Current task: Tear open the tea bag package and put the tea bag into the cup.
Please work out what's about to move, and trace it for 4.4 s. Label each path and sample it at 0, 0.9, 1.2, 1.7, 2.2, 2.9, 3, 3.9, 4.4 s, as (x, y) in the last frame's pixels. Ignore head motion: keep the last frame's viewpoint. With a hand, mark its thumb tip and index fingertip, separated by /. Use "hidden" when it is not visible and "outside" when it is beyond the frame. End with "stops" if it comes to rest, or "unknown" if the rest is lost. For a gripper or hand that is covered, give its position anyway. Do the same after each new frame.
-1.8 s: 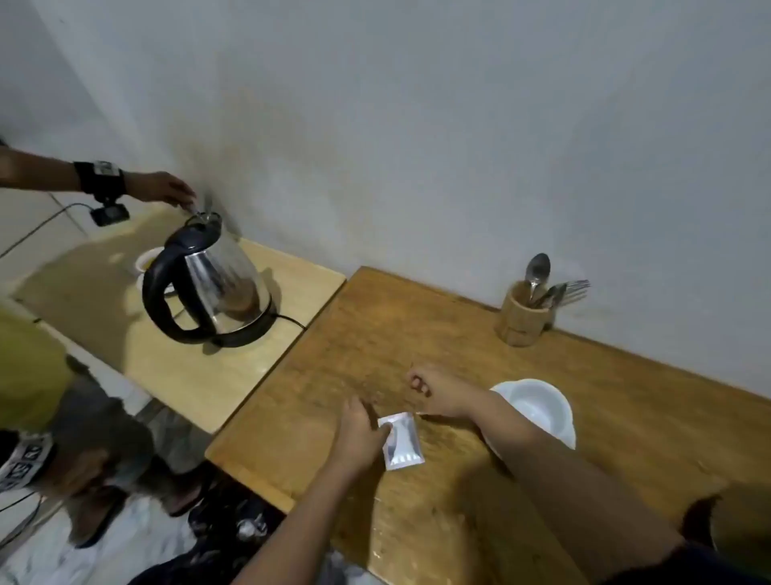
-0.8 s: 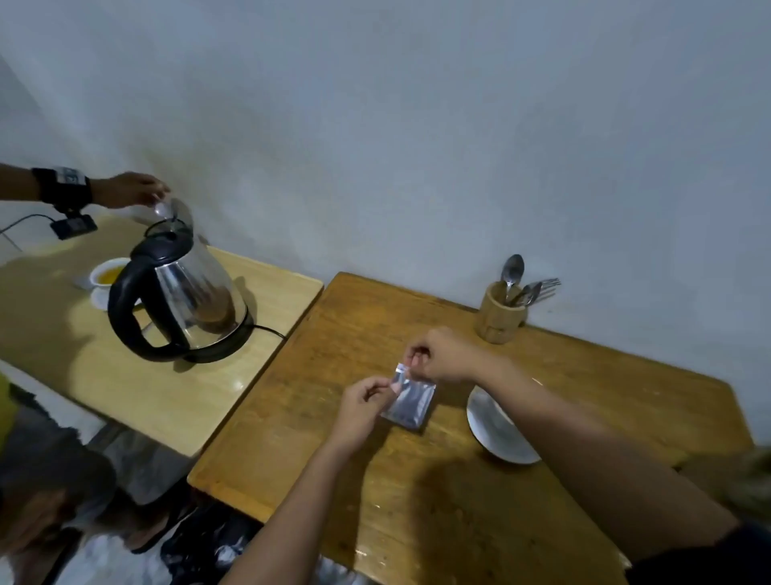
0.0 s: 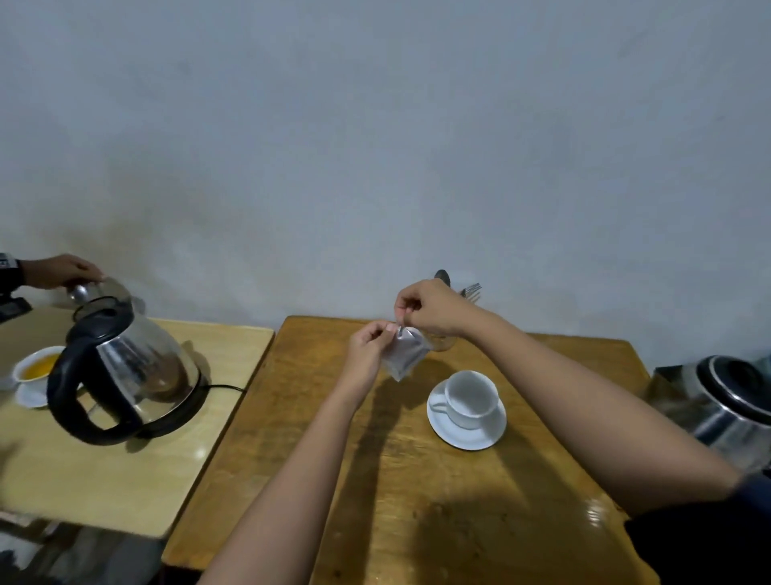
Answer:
silver foil sachet: (406, 352) (386, 339) (389, 341) (384, 348) (344, 338) (316, 369) (309, 382) (410, 348) (498, 346)
narrow silver foil strip: hidden hidden hidden hidden hidden (376, 443) (373, 451) (377, 474) (377, 474)
left hand: (393, 326)/(402, 334) (377, 311)/(385, 318) (380, 313)/(387, 321) (380, 322)/(382, 330) (338, 313)/(345, 331) (302, 353)/(308, 353) (296, 367)/(300, 364) (399, 331)/(397, 326) (481, 350)/(480, 349)
right hand: (407, 316)/(399, 324) (394, 304)/(383, 310) (393, 313)/(386, 318) (383, 323)/(376, 322) (370, 343)/(361, 345) (386, 428)/(382, 428) (383, 437)/(379, 437) (408, 374)/(409, 364) (502, 360)/(502, 359)

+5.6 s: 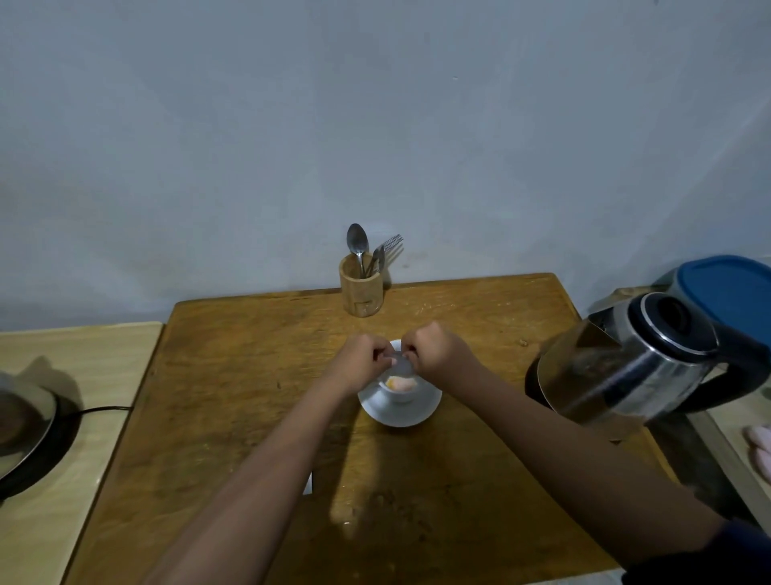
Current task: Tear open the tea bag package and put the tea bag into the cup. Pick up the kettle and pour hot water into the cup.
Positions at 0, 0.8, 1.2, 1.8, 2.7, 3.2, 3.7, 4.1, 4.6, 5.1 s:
silver foil sachet: (399, 363) (400, 362) (401, 362) (398, 359) (298, 463) (302, 482) (309, 488) (327, 493) stops
steel electric kettle with black handle: (626, 368) (626, 368) (626, 368) (626, 368) (626, 368) (626, 368) (626, 368) (626, 368) (626, 368) (656, 377)
left hand: (393, 359)/(396, 359) (394, 347)/(397, 347) (394, 347)/(397, 344) (389, 344)/(393, 346) (294, 447)/(291, 446) (294, 473)/(289, 448) (292, 473)/(293, 450) (353, 388)/(355, 381) (367, 373)/(376, 374) (372, 377)/(375, 376)
right hand: (412, 351)/(411, 359) (411, 345)/(408, 354) (418, 347)/(416, 358) (416, 348)/(421, 360) (317, 444)/(317, 430) (320, 470)/(311, 449) (337, 465)/(316, 450) (454, 296)/(443, 283) outside/(764, 312) outside/(735, 375)

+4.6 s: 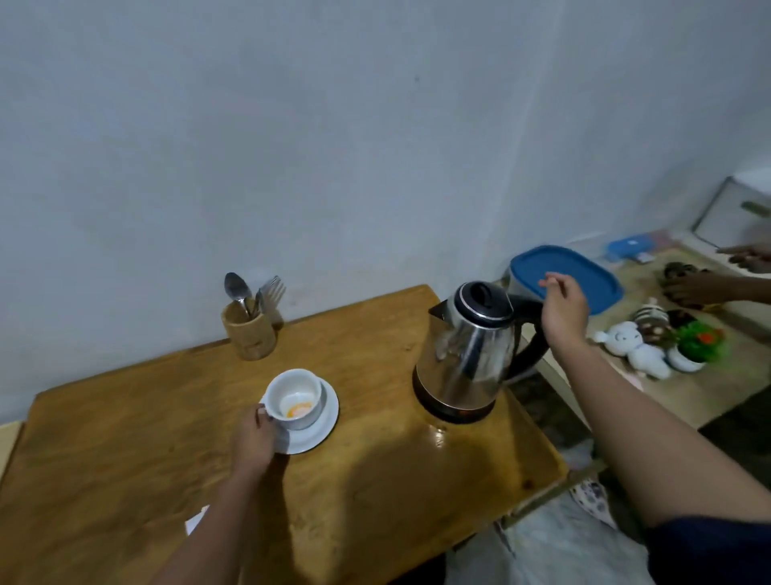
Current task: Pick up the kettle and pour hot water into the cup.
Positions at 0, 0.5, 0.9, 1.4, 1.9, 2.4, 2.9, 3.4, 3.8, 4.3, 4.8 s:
steel electric kettle with black handle: (467, 350) (468, 351) (466, 350) (428, 327) (369, 355) (355, 355) (356, 347) (359, 350) (358, 347) (356, 341) (357, 340)
right hand: (549, 281)/(538, 280) (561, 321)/(537, 330) (555, 340)/(544, 346) (510, 269)/(503, 293) (380, 267)/(390, 293) (327, 281)/(345, 302) (315, 279)/(336, 299) (318, 284)/(340, 304) (317, 282)/(338, 302) (310, 281)/(333, 299) (306, 283)/(329, 301)

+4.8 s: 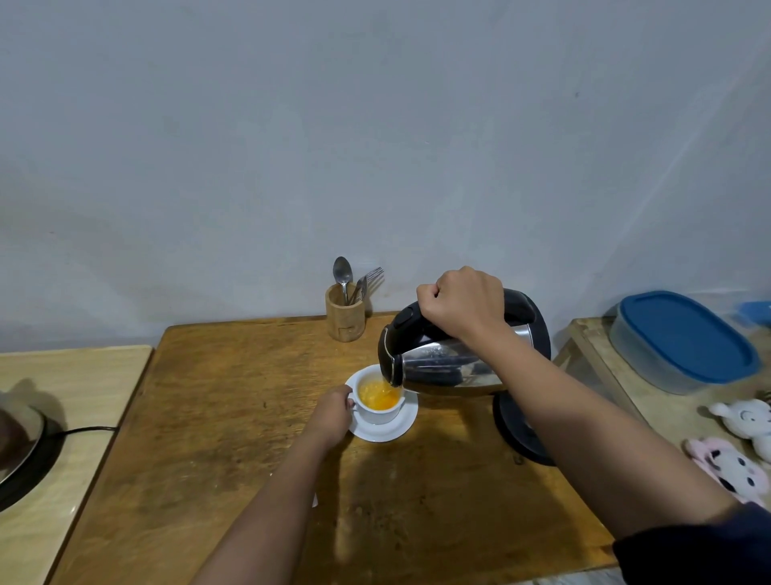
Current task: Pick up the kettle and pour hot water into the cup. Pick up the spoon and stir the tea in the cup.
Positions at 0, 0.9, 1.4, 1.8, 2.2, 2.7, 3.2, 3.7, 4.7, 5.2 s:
steel electric kettle with black handle: (458, 350) (459, 355) (454, 363) (468, 369) (543, 359) (558, 378) (562, 387) (556, 387) (579, 375) (579, 375)
right hand: (433, 286)/(453, 310) (440, 289)/(459, 314) (464, 286)/(480, 315) (553, 296)/(547, 327) (674, 348)/(652, 360) (688, 399)/(672, 402) (693, 410)/(685, 416) (688, 409)/(668, 409) (394, 307)/(388, 309) (358, 303)/(363, 296)

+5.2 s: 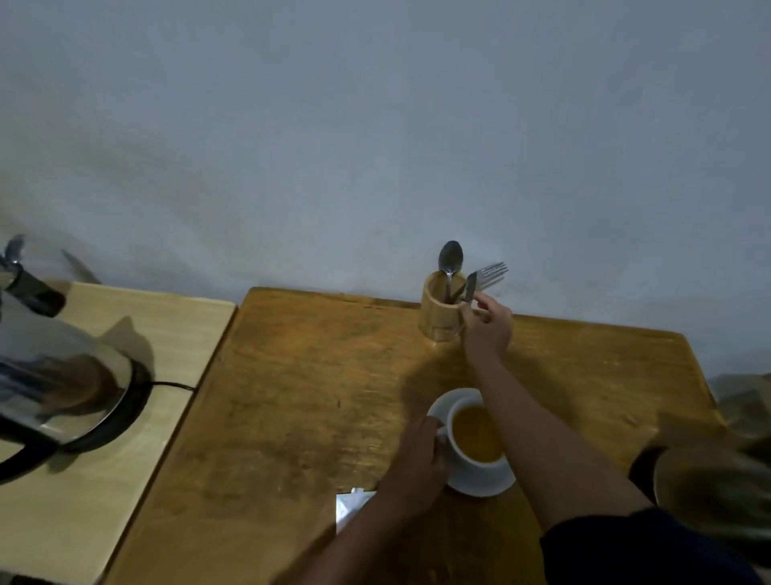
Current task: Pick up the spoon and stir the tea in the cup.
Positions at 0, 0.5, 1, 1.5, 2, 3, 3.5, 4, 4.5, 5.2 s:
small metal spoon: (470, 291) (469, 284) (469, 235) (520, 349) (510, 444) (488, 446) (486, 432) (504, 447) (489, 452) (489, 454)
right hand: (466, 305)/(473, 296) (457, 288)/(467, 293) (470, 223)/(473, 219) (522, 344)/(527, 358) (526, 427)/(536, 442) (486, 435)/(475, 431) (496, 425)/(484, 417) (503, 433)/(493, 427) (490, 440)/(478, 436) (491, 441)/(478, 437)

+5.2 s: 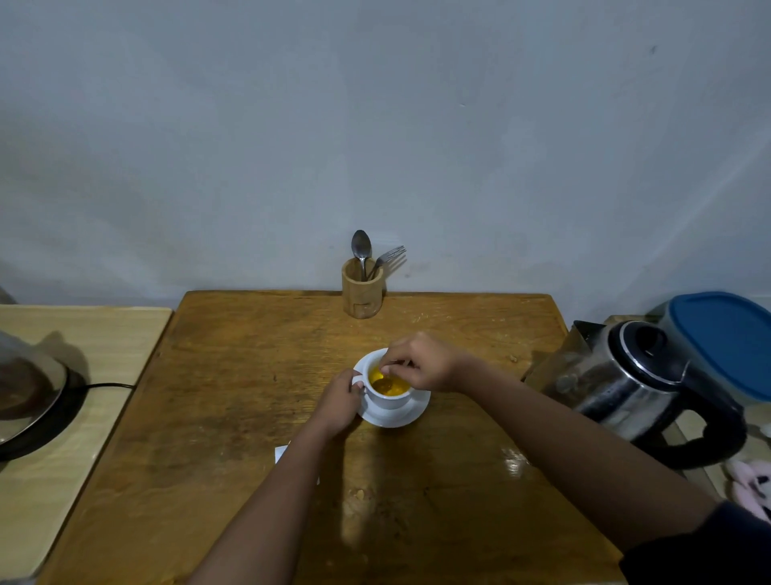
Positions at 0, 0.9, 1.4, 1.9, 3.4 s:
small metal spoon: (388, 376) (406, 379) (408, 364) (414, 354) (452, 412)
right hand: (387, 365)/(380, 367) (407, 365)/(400, 367) (418, 355)/(408, 354) (431, 349)/(422, 348) (454, 460)/(460, 446)

